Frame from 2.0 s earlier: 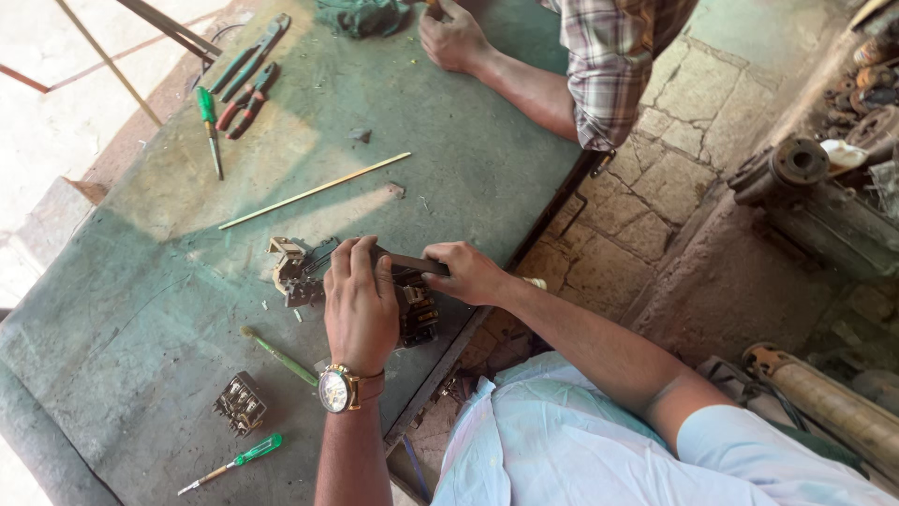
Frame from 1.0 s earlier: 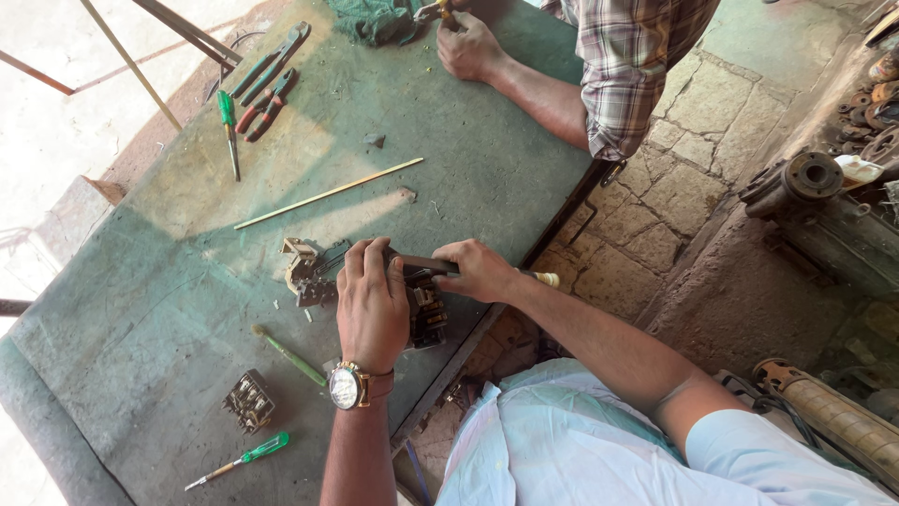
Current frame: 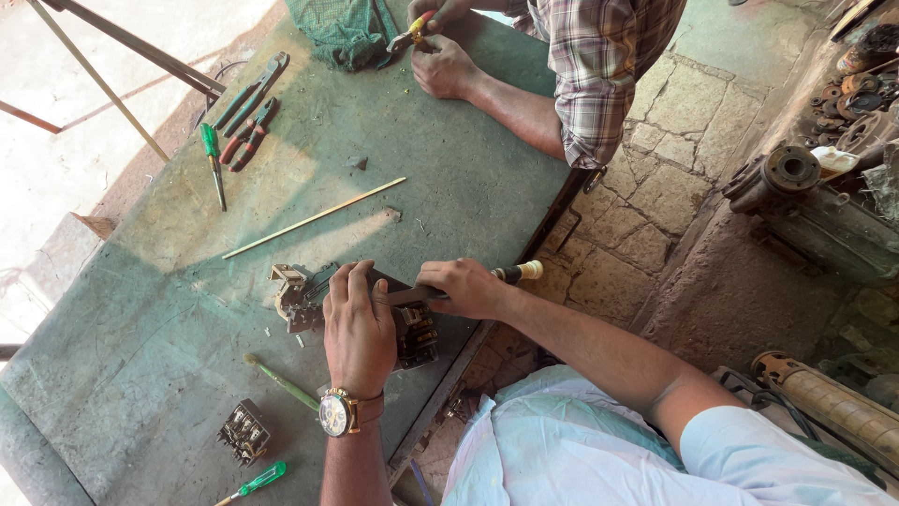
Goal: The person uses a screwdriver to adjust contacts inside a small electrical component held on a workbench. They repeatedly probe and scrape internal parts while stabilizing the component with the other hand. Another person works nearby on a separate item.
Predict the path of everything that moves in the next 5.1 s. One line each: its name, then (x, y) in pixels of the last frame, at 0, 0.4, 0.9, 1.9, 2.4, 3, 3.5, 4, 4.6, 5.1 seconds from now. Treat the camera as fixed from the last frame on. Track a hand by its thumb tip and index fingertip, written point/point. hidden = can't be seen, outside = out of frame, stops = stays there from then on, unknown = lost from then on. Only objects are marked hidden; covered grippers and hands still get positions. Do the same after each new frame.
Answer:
flat metal file with black and cream handle: (435, 291) (437, 293) (433, 295) (449, 297) stops
right hand: (431, 305)/(422, 286) (431, 308)/(422, 286) (431, 308)/(419, 286) (443, 309)/(434, 296) stops

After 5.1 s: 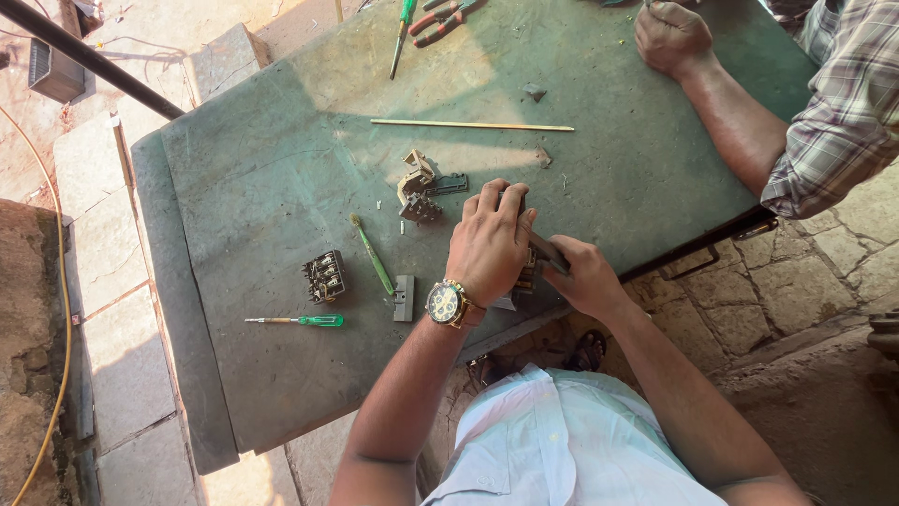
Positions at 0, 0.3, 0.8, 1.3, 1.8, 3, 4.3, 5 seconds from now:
flat metal file with black and cream handle: (559, 261) (561, 274) (559, 278) (556, 276) (552, 276) (552, 279) (559, 296) (627, 266)
large dark electrical contactor block: (525, 267) (528, 267) (525, 269) (523, 272) (524, 266) (523, 268) (532, 250) (523, 259)
left hand: (532, 212)/(522, 189) (534, 214)/(522, 188) (535, 216)/(522, 186) (531, 218)/(520, 189) (529, 216)/(520, 188) (530, 220)/(517, 190) (540, 218)/(524, 185) (523, 251)/(558, 216)
right hand: (544, 269)/(547, 255) (538, 279)/(546, 265) (540, 277)/(551, 270) (538, 278)/(548, 270) (539, 280)/(546, 270) (540, 285)/(543, 270) (540, 295)/(547, 284) (621, 263)/(613, 269)

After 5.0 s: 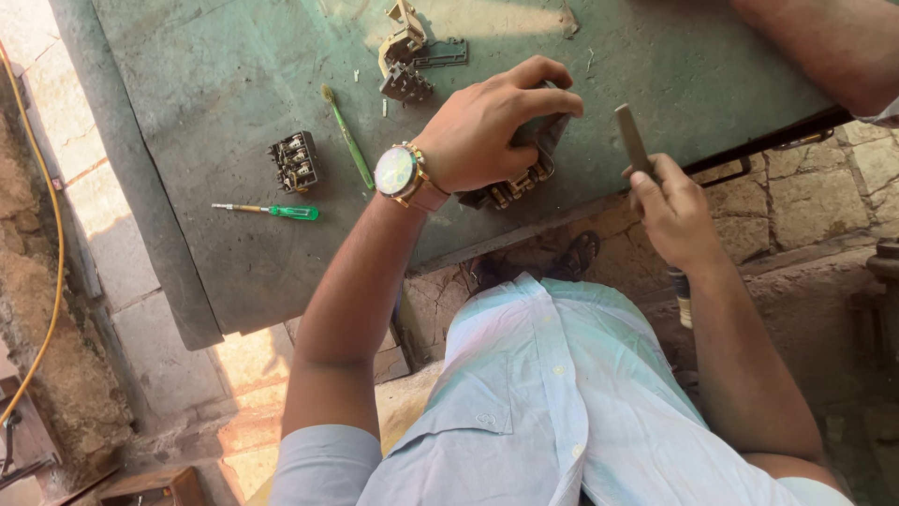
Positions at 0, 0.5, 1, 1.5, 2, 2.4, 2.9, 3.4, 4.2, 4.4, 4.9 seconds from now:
flat metal file with black and cream handle: (643, 176) (594, 201) (550, 242) (528, 214) (528, 214) (525, 215) (524, 214) (520, 209) (514, 213) (514, 212) (509, 206)
large dark electrical contactor block: (523, 162) (524, 148) (544, 129) (553, 118) (568, 110) (574, 104) (564, 107) (562, 113) (562, 112) (561, 110) (543, 146)
left hand: (523, 150)/(573, 109) (568, 115)/(536, 46) (586, 116)/(558, 56) (590, 115)/(553, 63) (603, 118)/(572, 71) (591, 114)/(569, 61) (586, 115)/(564, 76) (581, 120)/(557, 84) (584, 116)/(554, 91) (582, 117)/(553, 84) (579, 116)/(553, 75)
right hand: (638, 172)/(626, 178) (592, 208)/(589, 183) (577, 270)/(561, 222) (547, 256)/(533, 205) (550, 256)/(531, 210) (547, 255)/(527, 210) (545, 259)/(525, 213) (542, 254)/(524, 209) (543, 261)/(518, 211) (539, 256)/(516, 208) (536, 256)/(516, 208)

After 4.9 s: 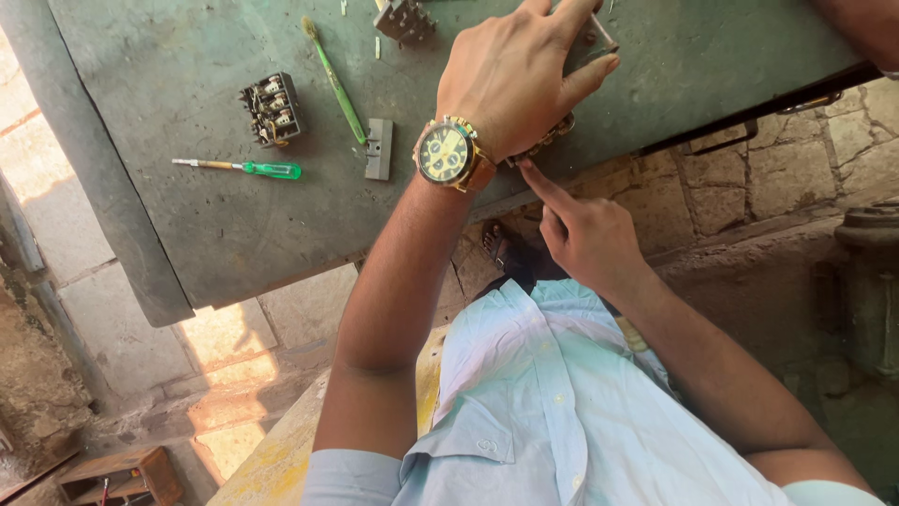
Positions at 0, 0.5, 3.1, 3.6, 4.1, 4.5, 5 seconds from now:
flat metal file with black and cream handle: (520, 163) (505, 156) (563, 205) (563, 207) (560, 209) (558, 201) (565, 193)
large dark electrical contactor block: (569, 91) (556, 102) hidden hidden (557, 109) (559, 89) (551, 92)
left hand: (615, 56)/(586, 5) (589, 60)/(568, 4) unknown
right hand: (547, 219)/(529, 165) (532, 221)/(521, 159) (542, 190)/(521, 144) (543, 200)/(523, 143) (544, 205)/(522, 146) (550, 205)/(530, 146) (549, 193)/(528, 142)

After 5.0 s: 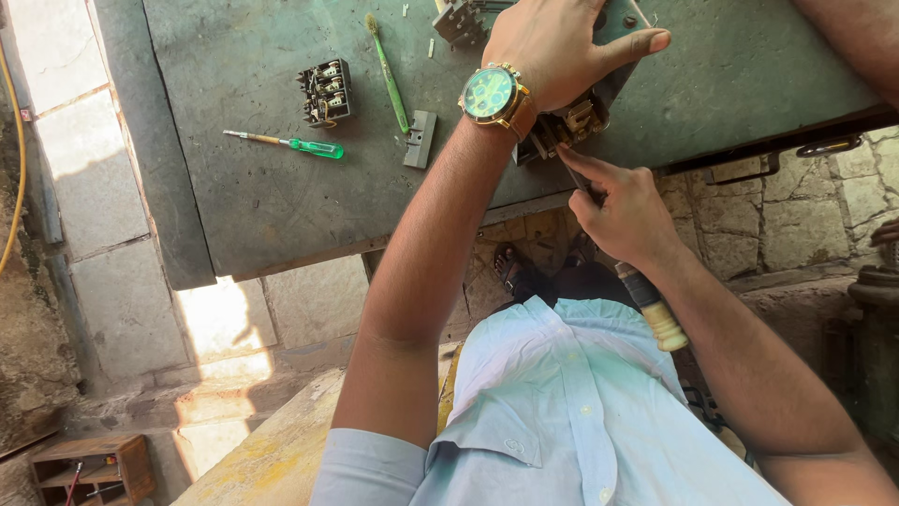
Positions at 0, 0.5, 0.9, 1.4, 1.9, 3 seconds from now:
left hand: (663, 44)/(608, 0) (664, 43)/(611, 10) (661, 38)/outside (660, 49)/outside (662, 46)/outside (649, 45)/(574, 23)

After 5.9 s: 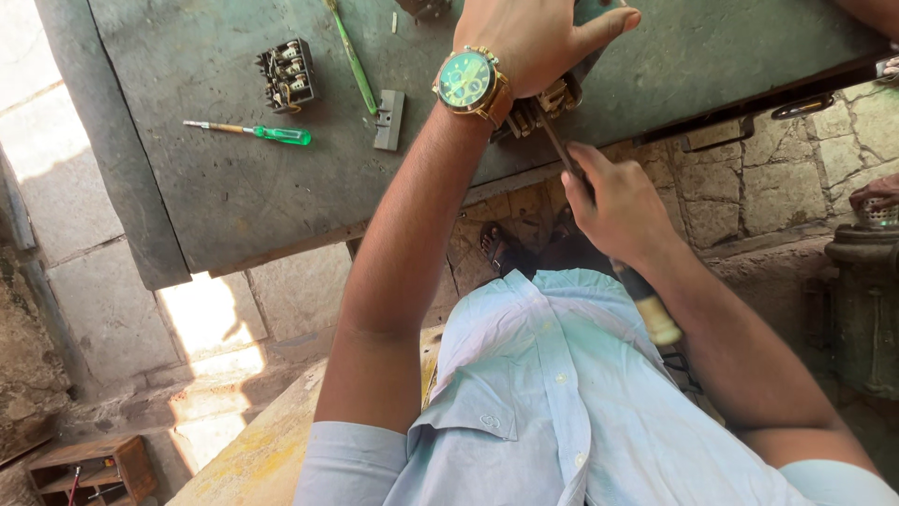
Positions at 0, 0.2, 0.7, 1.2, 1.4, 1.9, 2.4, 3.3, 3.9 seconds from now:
flat metal file with black and cream handle: (583, 183) (570, 167) (564, 146) (559, 151) (556, 150) (556, 146) (563, 153) (557, 147) (555, 148)
large dark electrical contactor block: (565, 82) (566, 87) (561, 95) (564, 102) (562, 103) (576, 99) stops
left hand: (635, 20)/(571, 1) (640, 31)/(575, 6) (639, 29)/(567, 44) (640, 33)/(580, 44) (639, 32)/(579, 43) (637, 34)/(564, 55) (635, 27)/(575, 10) (635, 31)/(566, 59) (632, 33)/(567, 34)
right hand: (566, 176)/(568, 150) (563, 170)/(573, 170) (567, 165)/(576, 161) (565, 179)/(578, 150) (563, 178)/(576, 152) (563, 179)/(573, 155) (569, 182)/(581, 151) (562, 170)/(569, 148) (556, 171)/(564, 151)

